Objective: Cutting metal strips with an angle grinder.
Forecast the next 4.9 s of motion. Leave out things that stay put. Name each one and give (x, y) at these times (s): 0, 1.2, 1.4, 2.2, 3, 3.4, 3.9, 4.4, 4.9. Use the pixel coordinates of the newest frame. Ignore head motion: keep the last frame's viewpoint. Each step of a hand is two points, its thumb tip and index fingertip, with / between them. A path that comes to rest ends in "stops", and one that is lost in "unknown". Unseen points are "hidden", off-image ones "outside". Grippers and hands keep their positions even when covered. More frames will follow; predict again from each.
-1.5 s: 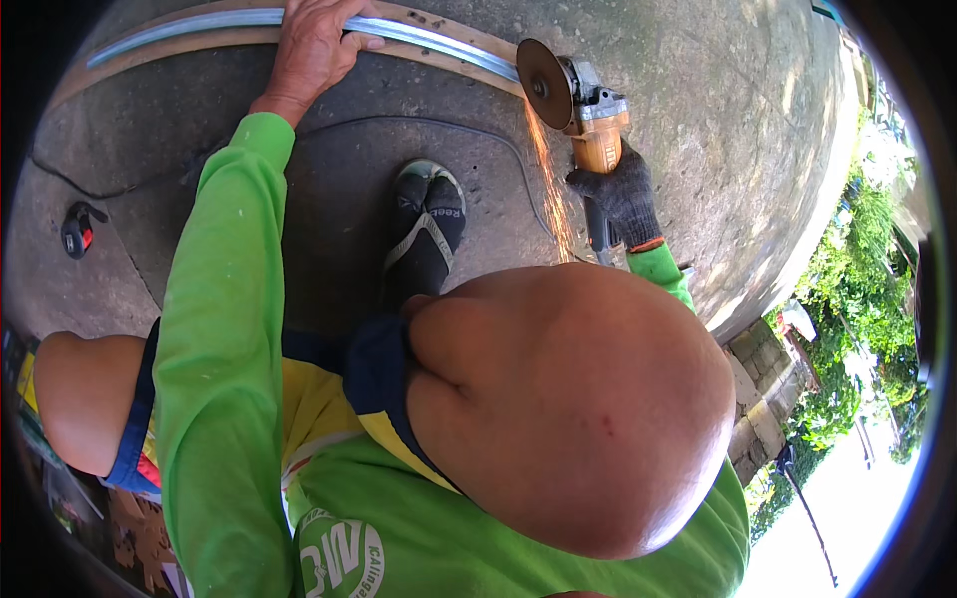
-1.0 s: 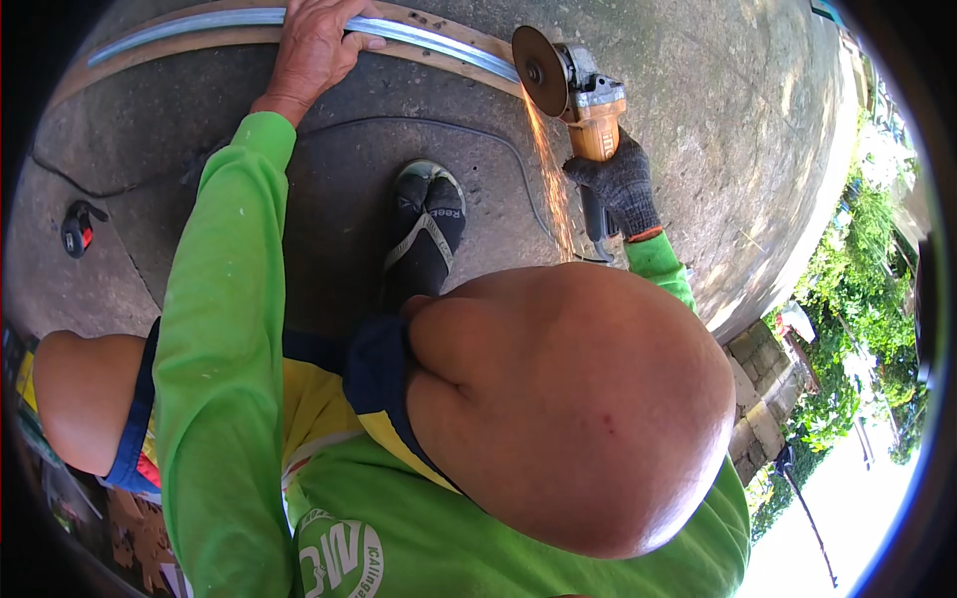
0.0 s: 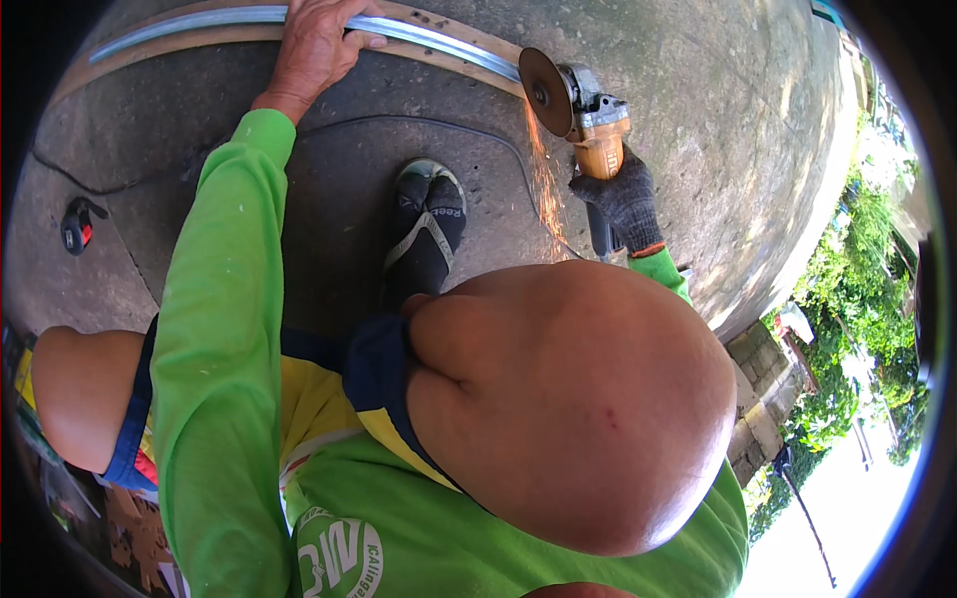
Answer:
orange angle grinder: (597, 133) (596, 128) (592, 131) (582, 120) (653, 121) (670, 119) (671, 142) (599, 126) (591, 123)
left hand: (362, 31)/(368, 16) (364, 30)/(366, 16) (356, 34)/(360, 19) (351, 36)/(355, 23) (574, 405)/(652, 332) (694, 424)/(769, 352) (525, 126)/(513, 130) (388, 53)/(396, 20) (388, 43)/(392, 22)
right hand: (573, 181)/(591, 155) (569, 178)/(590, 149) (564, 182)/(586, 151) (556, 174)/(578, 146) (612, 149)/(624, 141) (626, 143)/(634, 135) (631, 170)/(637, 158) (569, 176)/(584, 148) (564, 176)/(580, 147)

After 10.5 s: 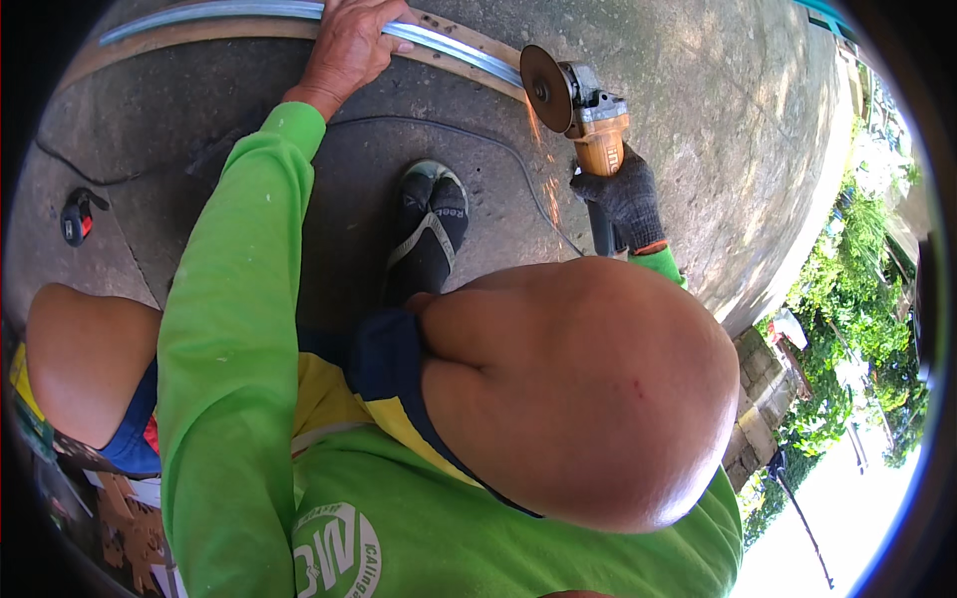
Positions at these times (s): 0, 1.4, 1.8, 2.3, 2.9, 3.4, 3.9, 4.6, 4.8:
orange angle grinder: (597, 132) (597, 136) (604, 150) (599, 145) (597, 139) (595, 144) (596, 140) (595, 131) (595, 130)
right hand: (572, 177)/(590, 152) (570, 187)/(591, 156) (575, 197)/(596, 170) (572, 195)/(594, 166) (570, 188)/(592, 160) (569, 192)/(593, 163) (569, 187)/(592, 158) (569, 178)/(588, 155) unknown

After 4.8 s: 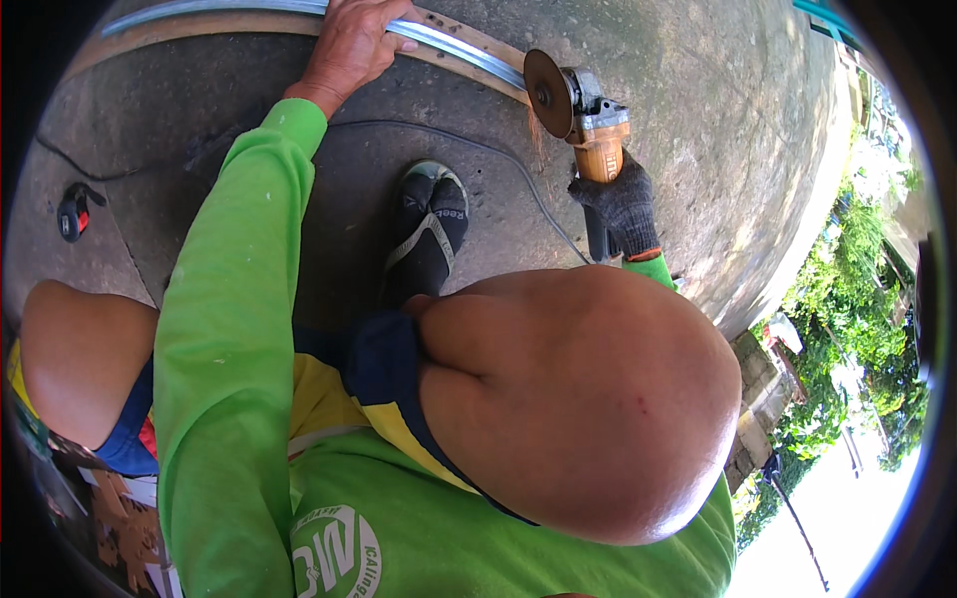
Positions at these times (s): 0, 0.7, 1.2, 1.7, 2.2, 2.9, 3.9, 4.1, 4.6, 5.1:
orange angle grinder: (596, 135) (595, 130) (596, 126) (599, 131) (606, 144) (600, 146) (596, 145) (595, 139) (596, 131) (659, 170)

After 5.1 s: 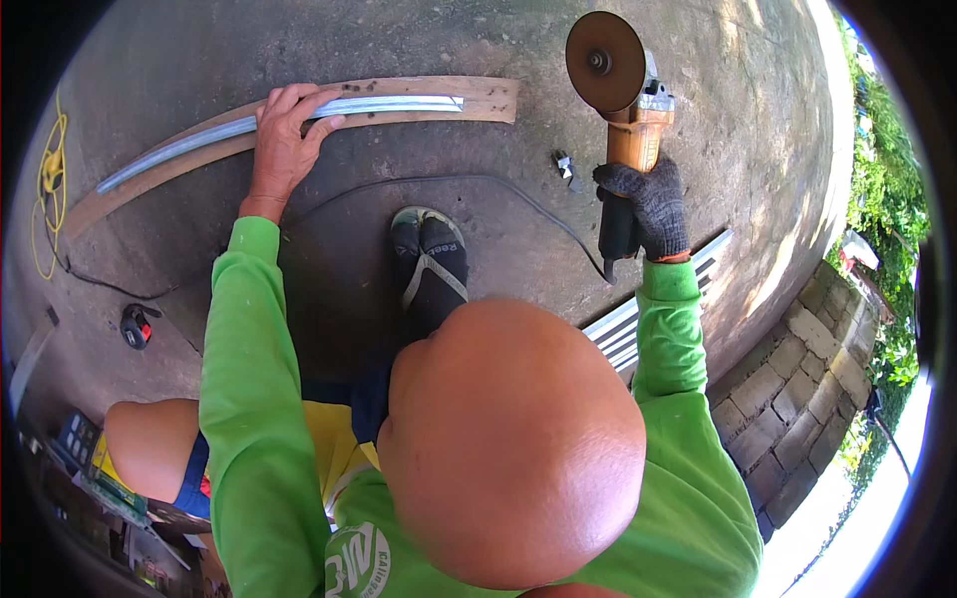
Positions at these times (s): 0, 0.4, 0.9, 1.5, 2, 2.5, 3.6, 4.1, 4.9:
orange angle grinder: (636, 129) (642, 166) (637, 159) (621, 158) (624, 152) (620, 133) (627, 97) (638, 83) (653, 61)
silver metal strip: (269, 121) (271, 124) (269, 135) (263, 136) (264, 128) (265, 134) (311, 114) (338, 103) (378, 57)
wooden plank: (251, 141) (251, 141) (251, 141) (251, 141) (251, 141) (251, 141) (302, 118) (316, 114) (440, 69)
left hand: (340, 119)/(338, 89) (329, 123)/(326, 99) (331, 133)/(328, 108) (337, 130)/(332, 106) (335, 115)/(340, 80) (334, 123)/(348, 89) (358, 113)/(348, 58) (390, 103)/(377, 52) (439, 46)/(437, 10)
right hand: (598, 173)/(610, 159) (608, 200)/(610, 195) (604, 196)/(605, 190) (591, 200)/(594, 194) (594, 192)/(596, 185) (590, 170)/(592, 162) (597, 137)/(597, 129) (610, 117)/(607, 111) (622, 88)/(621, 85)

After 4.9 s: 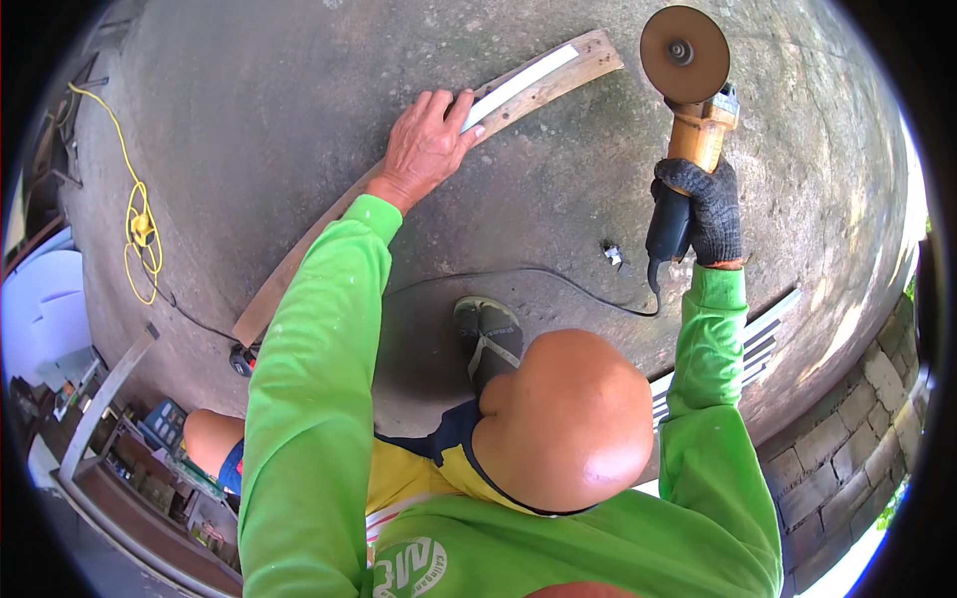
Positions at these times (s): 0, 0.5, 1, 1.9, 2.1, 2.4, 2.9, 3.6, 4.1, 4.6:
orange angle grinder: (698, 127) (720, 123) (689, 120) (629, 171) (623, 162) (616, 158) stops
silver metal strip: (426, 154) (417, 159) (434, 165) (473, 142) (476, 138) stops
left hand: (482, 134)/(472, 96) (460, 147)/(458, 109) (474, 154)/(476, 111) (473, 162)/(486, 115) stops
right hand: (664, 168)/(668, 157) (681, 153)/(685, 146) (647, 157)/(658, 154) (572, 208)/(606, 210) (566, 193)/(595, 198) (564, 189)/(596, 189) stops

